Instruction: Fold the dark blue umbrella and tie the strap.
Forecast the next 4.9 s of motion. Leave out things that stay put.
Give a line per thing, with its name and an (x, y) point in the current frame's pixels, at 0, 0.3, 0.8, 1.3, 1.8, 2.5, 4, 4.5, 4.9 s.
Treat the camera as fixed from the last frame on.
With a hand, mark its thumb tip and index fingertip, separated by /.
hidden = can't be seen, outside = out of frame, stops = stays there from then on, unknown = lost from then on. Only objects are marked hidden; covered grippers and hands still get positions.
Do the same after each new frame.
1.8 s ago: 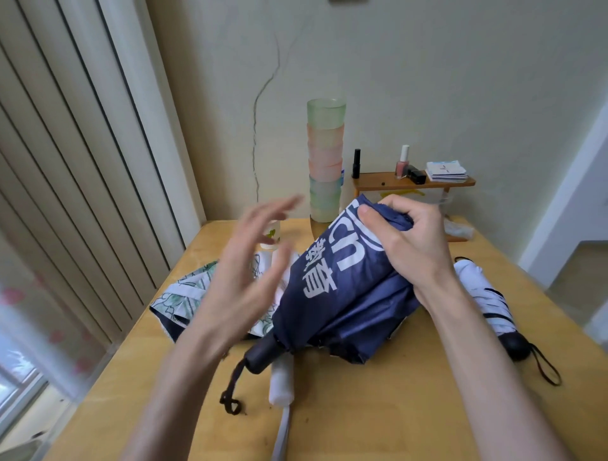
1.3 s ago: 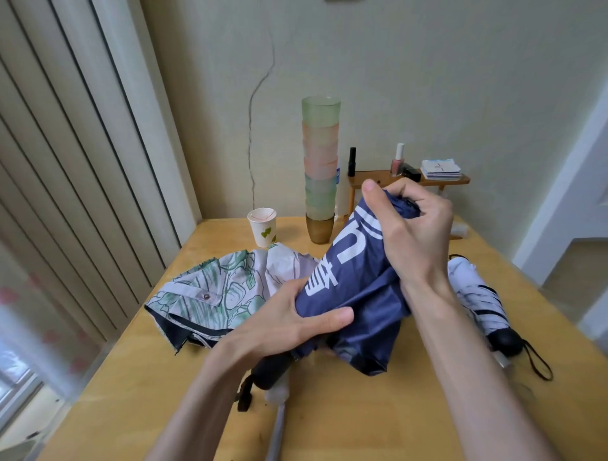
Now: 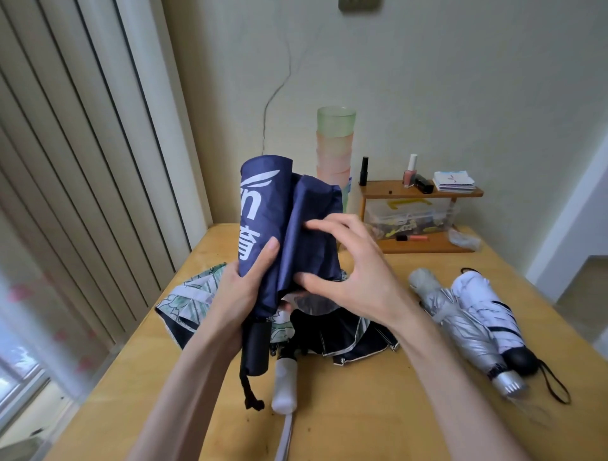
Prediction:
dark blue folding umbrella: (275, 242) (269, 239) (262, 237) (262, 235) (258, 231) (302, 274) (326, 298) (331, 304) (332, 302)
left hand: (283, 243)/(296, 259) (275, 240)/(286, 251) (267, 255)/(258, 249) (284, 265)/(267, 253) (262, 256)/(248, 251) (286, 313)/(273, 274) (315, 322)/(290, 220) (355, 282)/(332, 242) (343, 300)/(328, 243)
right hand: (296, 284)/(305, 227) (313, 264)/(313, 256) (373, 232)/(370, 221) (349, 255)/(348, 223) (368, 245)/(365, 215) (337, 233)/(343, 200) (333, 228)/(347, 236) (319, 226)/(343, 228) (319, 234)/(344, 232)

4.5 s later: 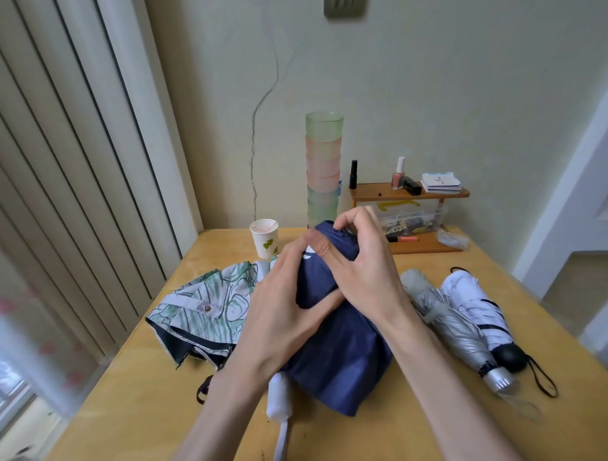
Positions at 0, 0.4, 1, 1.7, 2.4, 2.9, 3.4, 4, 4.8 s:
dark blue folding umbrella: (323, 309) (324, 307) (328, 315) (347, 292) (331, 284) (301, 272) (292, 269) (276, 272) (267, 266)
left hand: (347, 286)/(323, 246) (336, 304)/(318, 248) (310, 349)/(313, 306) (345, 331)/(327, 276) (323, 327)/(305, 318) (294, 306)/(285, 300) (282, 311)/(271, 294) (269, 304)/(257, 289) (258, 307)/(243, 289)
right hand: (310, 232)/(334, 232) (309, 239)/(335, 236) (314, 235)/(341, 248) (377, 195)/(386, 226) (348, 222)/(362, 189) (334, 241)/(347, 232) (352, 223)/(351, 236) (342, 264)/(357, 272) (351, 261)/(357, 263)

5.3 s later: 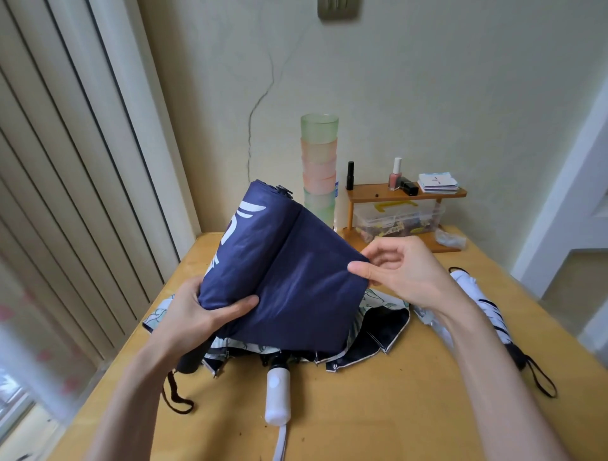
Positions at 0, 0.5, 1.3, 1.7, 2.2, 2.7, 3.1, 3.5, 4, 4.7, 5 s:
dark blue folding umbrella: (266, 269) (262, 257) (273, 251) (314, 272) (293, 247) (260, 235) (251, 241) (294, 254) (319, 268) (333, 274) (330, 283)
left hand: (259, 304)/(239, 296) (263, 289)/(237, 290) (284, 271)/(263, 278) (348, 350)/(332, 296) (328, 291)/(309, 273) (304, 273)/(288, 259) (293, 257)/(294, 274) (315, 288)/(307, 305) (313, 309)/(298, 311) (344, 316)/(331, 243) (312, 317)/(312, 275)
right hand: (351, 269)/(362, 263) (351, 237)/(341, 236) (349, 219)/(351, 248) (325, 225)/(311, 226) (319, 234)/(305, 243) (290, 268)/(291, 257) (309, 270)/(285, 264) (327, 230)/(340, 213) (355, 213)/(362, 218) (368, 212)/(377, 243) (357, 210)/(367, 243)

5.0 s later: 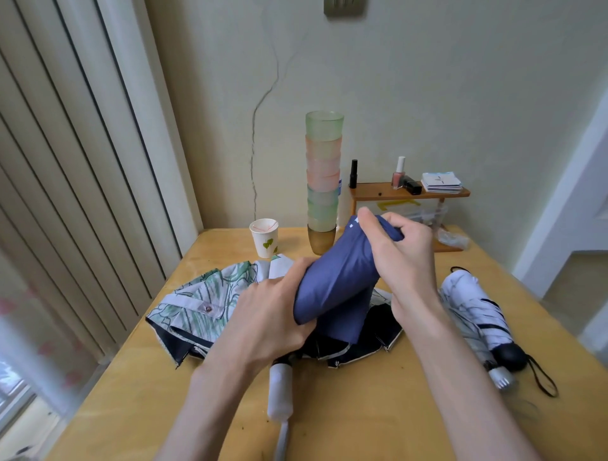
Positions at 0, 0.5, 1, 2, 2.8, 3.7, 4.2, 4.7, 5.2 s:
dark blue folding umbrella: (334, 280) (303, 260) (296, 266) (279, 269) (263, 248) (281, 255) (280, 255) (274, 252) (304, 270)
left hand: (315, 313)/(316, 271) (307, 284)/(296, 282) (285, 291)/(277, 281) (271, 290)/(264, 272) (259, 264)/(248, 257) (277, 281)/(266, 262) (274, 280)/(265, 260) (271, 270)/(256, 262) (299, 323)/(295, 267)
right hand: (363, 207)/(372, 241) (339, 233)/(346, 211) (355, 238)/(359, 241) (357, 248)/(364, 241) (332, 253)/(328, 254) (353, 235)/(353, 222) (364, 220)/(359, 216) (352, 224)/(351, 239) (342, 217)/(352, 235)

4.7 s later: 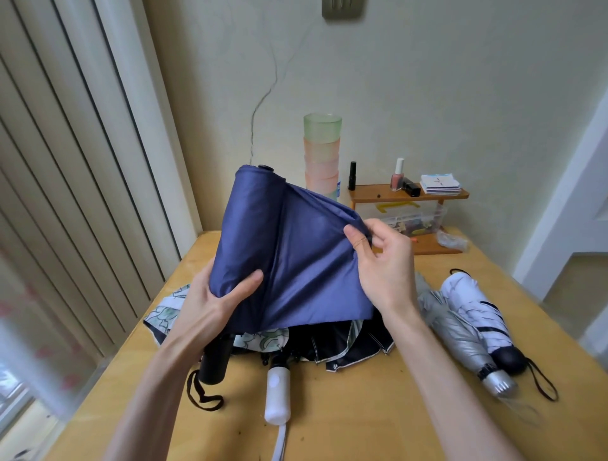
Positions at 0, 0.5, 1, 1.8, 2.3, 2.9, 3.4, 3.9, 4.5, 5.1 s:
dark blue folding umbrella: (271, 255) (301, 272) (303, 268) (319, 297) (344, 279) (342, 280) (332, 291) (325, 285) (300, 268) (280, 266)
left hand: (267, 272)/(253, 264) (296, 325)/(292, 269) (333, 313)/(307, 284) (293, 353)/(283, 347) (239, 260)/(261, 243) (314, 311)/(301, 249) (328, 312)/(324, 243) (309, 315)/(306, 265) (292, 294)/(283, 258) (281, 293)/(268, 266)
right hand: (349, 226)/(349, 241) (339, 220)/(349, 237) (340, 231)/(335, 219) (341, 245)/(339, 234) (381, 211)/(392, 233) (371, 205)/(390, 241) (344, 213)/(364, 252) (333, 223)/(338, 224) (332, 254)/(334, 223) (340, 234)/(334, 213)

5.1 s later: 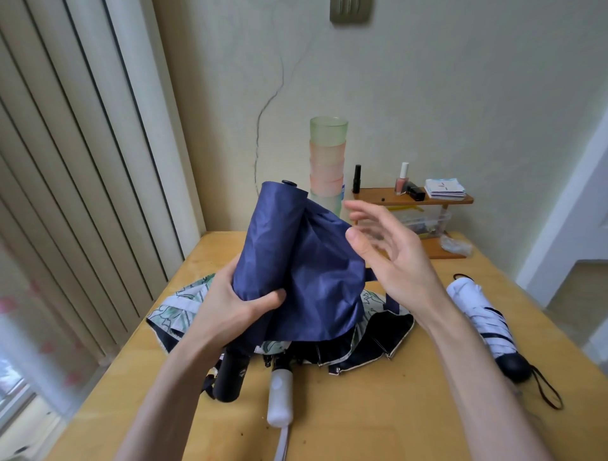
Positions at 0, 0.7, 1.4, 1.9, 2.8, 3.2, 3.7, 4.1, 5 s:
dark blue folding umbrella: (285, 268) (285, 271) (285, 265) (278, 259) (255, 252) (255, 250) (257, 250) (287, 268) (277, 275)
left hand: (286, 295)/(273, 268) (274, 296)/(261, 278) (283, 286)/(261, 290) (282, 278)/(261, 276) (250, 262)/(240, 261) (249, 262)/(240, 261) (259, 266)/(246, 258) (290, 298)/(268, 278) (265, 301)/(249, 278)
right hand: (346, 237)/(340, 217) (355, 243)/(367, 247) (346, 245)/(354, 249) (347, 252)/(367, 200) (354, 254)/(355, 237) (351, 257)/(354, 245) (347, 280)/(345, 235) (348, 241)/(340, 235) (339, 257)/(344, 245)

